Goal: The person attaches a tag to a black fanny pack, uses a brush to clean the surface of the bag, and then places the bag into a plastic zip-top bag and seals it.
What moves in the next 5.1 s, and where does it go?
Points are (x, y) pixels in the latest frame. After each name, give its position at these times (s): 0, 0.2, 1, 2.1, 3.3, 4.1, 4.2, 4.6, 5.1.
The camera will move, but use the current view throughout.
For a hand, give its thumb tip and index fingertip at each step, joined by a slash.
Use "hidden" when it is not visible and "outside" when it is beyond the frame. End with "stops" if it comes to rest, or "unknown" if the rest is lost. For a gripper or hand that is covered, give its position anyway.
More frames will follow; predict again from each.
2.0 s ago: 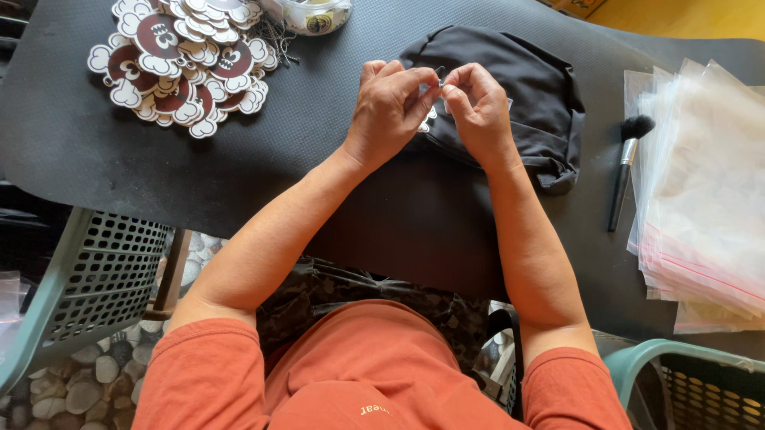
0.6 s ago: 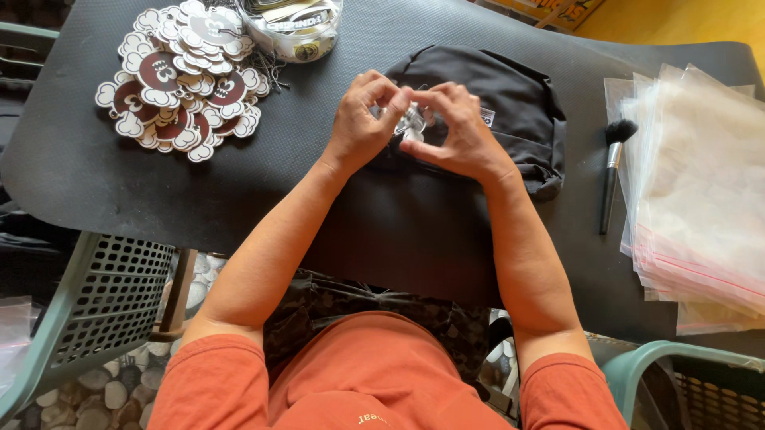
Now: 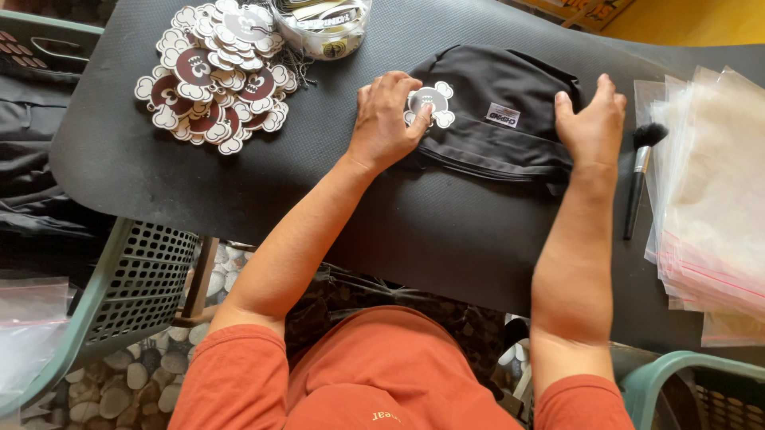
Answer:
black fanny pack: (496, 116) (493, 125) (504, 131) (488, 136) (486, 127) (488, 130) stops
skull and crossbones tag: (429, 106) (435, 113) hidden (442, 125) stops
black makeup brush: (639, 173) (639, 173) (645, 162) (679, 175) (541, 128) (625, 95) (619, 112) (611, 110) (590, 114)
left hand: (429, 109)/(419, 89) (429, 114)/(424, 94) (464, 152)/(464, 125) (572, 118)/(576, 122) (428, 78)/(411, 76) (476, 85)/(492, 52) (480, 88)/(492, 65) (486, 79)/(489, 88) (472, 105)/(476, 72)
right hand: (559, 95)/(600, 74) (560, 121)/(587, 100) (641, 189)/(649, 176) (653, 220)/(665, 212) (558, 134)/(558, 124) (649, 121)/(645, 120) (657, 125)/(652, 123) (628, 123)/(628, 117) (603, 128)/(603, 120)

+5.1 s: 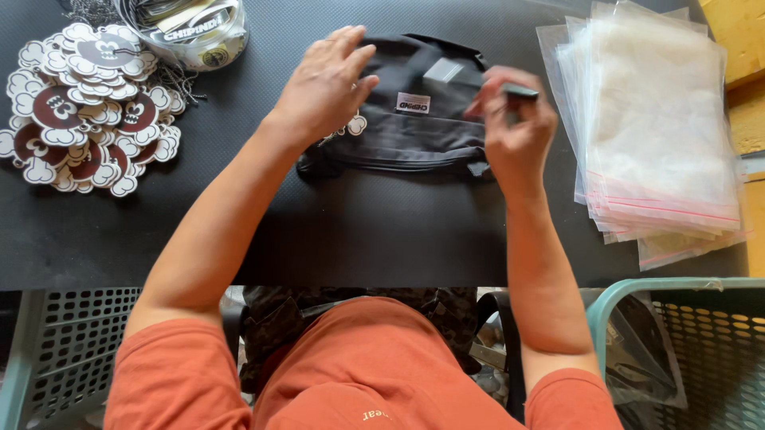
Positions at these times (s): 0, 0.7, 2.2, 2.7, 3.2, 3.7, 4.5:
black fanny pack: (403, 105) (400, 104) (444, 113) (459, 96) (377, 110) stops
black makeup brush: (466, 79) (490, 135) (586, 100) (487, 134) (408, 161) (437, 89) (476, 118)
left hand: (375, 86)/(371, 51) (343, 178)/(336, 127) (358, 182)/(347, 133) (355, 156)/(362, 142) (332, 160)/(335, 171) (323, 156)/(316, 147) (319, 157)/(306, 131)
right hand: (492, 88)/(492, 79) (487, 152)/(485, 144) (554, 135)/(572, 137) (605, 51)/(617, 11) (456, 152)/(445, 140) (471, 85)/(470, 85) (496, 141)/(490, 139)

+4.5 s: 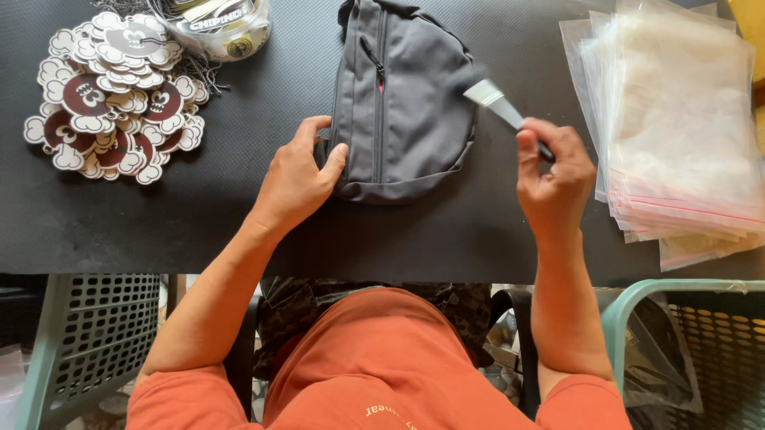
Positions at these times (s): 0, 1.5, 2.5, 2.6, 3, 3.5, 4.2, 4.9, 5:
black fanny pack: (400, 102) (397, 111) (397, 107) (397, 107) (397, 105) (395, 104) (399, 104) (406, 95) (415, 81)
black makeup brush: (504, 110) (403, 126) (458, 139) (445, 153) (518, 77) (444, 29) (568, 76) (563, 118) (563, 118)
left hand: (342, 147)/(330, 121) outside (365, 189)/(375, 201) (372, 189)/(377, 199) (380, 201)/(367, 170) (364, 200)/(335, 162) (324, 200)/(326, 154) (343, 157)/(360, 145) (353, 136)/(361, 113)
right hand: (524, 134)/(518, 132) (450, 101)/(442, 107) (513, 121)/(494, 126) (505, 120)/(489, 130) (537, 93)/(528, 97) (451, 44)/(448, 43) (565, 99)/(567, 82) (443, 181)/(438, 136) (464, 160)/(453, 134)

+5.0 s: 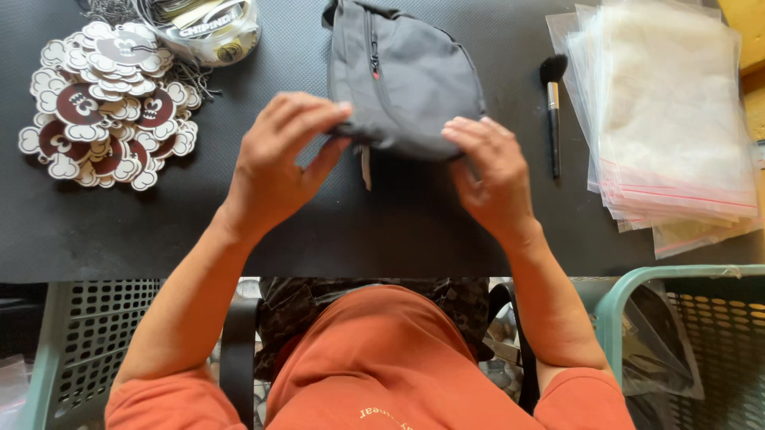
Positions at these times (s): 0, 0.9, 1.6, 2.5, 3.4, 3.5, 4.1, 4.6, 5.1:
black fanny pack: (404, 81) (487, 125) (415, 143) (418, 143) (417, 151) (417, 148) (414, 151) (413, 145) (410, 142)
skull and crossbones tag: (366, 167) (428, 79) (381, 88) stops
black makeup brush: (553, 112) (553, 112) (553, 112) (553, 112) (553, 112) (555, 94) (503, 97) (538, 166) (539, 117)
left hand: (345, 136)/(352, 114) (459, 83)/(423, 58) (374, 57)/(349, 38) (372, 60)/(368, 42) (457, 91)/(440, 113) (456, 88)/(441, 114) (450, 86)/(439, 114) (454, 126)/(443, 123) (409, 245)/(412, 215)
right hand: (456, 157)/(444, 132) (610, 10)/outside (474, 89)/(471, 75) (474, 84)/(474, 75) (505, 94)/(510, 72) (529, 110)/(548, 89) (521, 119)/(513, 102) (558, 204)/(558, 184) (540, 156)/(544, 140)

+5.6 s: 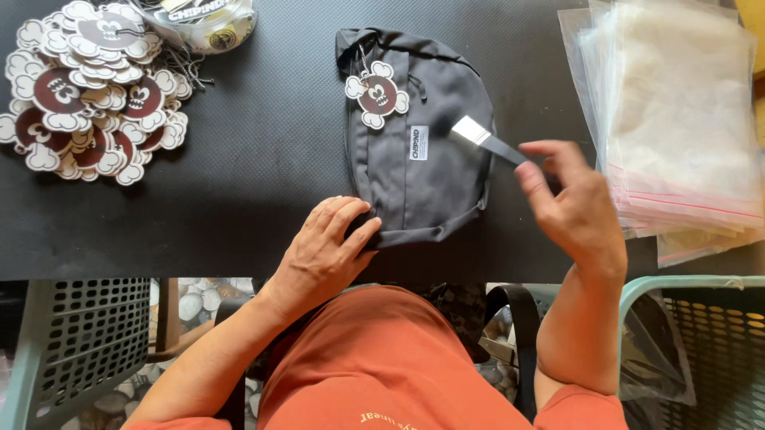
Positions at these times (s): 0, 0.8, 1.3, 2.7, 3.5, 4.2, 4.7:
black fanny pack: (416, 139) (418, 127) (422, 126) (417, 126) (419, 124) (419, 118) (420, 114)
black makeup brush: (496, 146) (468, 179) (493, 66) (486, 100) (504, 81) (429, 59) (430, 161)
left hand: (372, 246)/(379, 220) (373, 225)/(371, 200) (369, 222)/(370, 204) (394, 131)/(381, 137) (417, 207)/(390, 187) (403, 221)/(388, 186) (381, 227)/(363, 180)
right hand: (520, 178)/(514, 158) (504, 173)/(499, 170) (500, 86)/(498, 70) (513, 96)/(502, 96) (527, 86)/(513, 94) (467, 61)/(459, 61) (457, 130)/(455, 140)

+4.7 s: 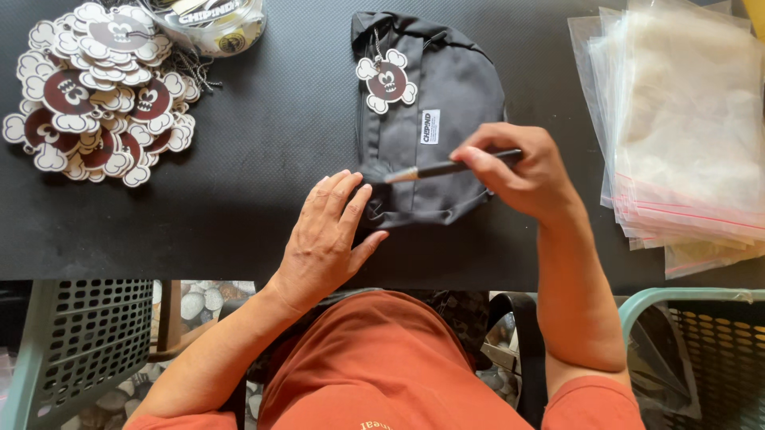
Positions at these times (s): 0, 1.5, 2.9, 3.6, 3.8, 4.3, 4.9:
black fanny pack: (427, 122) (430, 146) (430, 146) (452, 193) (461, 199) (478, 220) (479, 222)
black makeup brush: (436, 171) (577, 148) stops
clear zip-top plastic bag: hidden (685, 129) (467, 44) (427, 32) (431, 36) (422, 36) (421, 32)
left hand: (385, 233)/(369, 187) (405, 250)/(421, 239) (418, 51)/(413, 60) (354, 37)/(348, 19) (360, 49)/(353, 13) (412, 94)/(402, 103) (420, 87)/(407, 98)
right hand: (464, 139)/(461, 149) (627, 191)/(635, 190) (405, 104)/(415, 84) (513, 196)/(526, 179) (529, 209)/(547, 196) (547, 224)/(561, 206) (551, 234)/(568, 208)

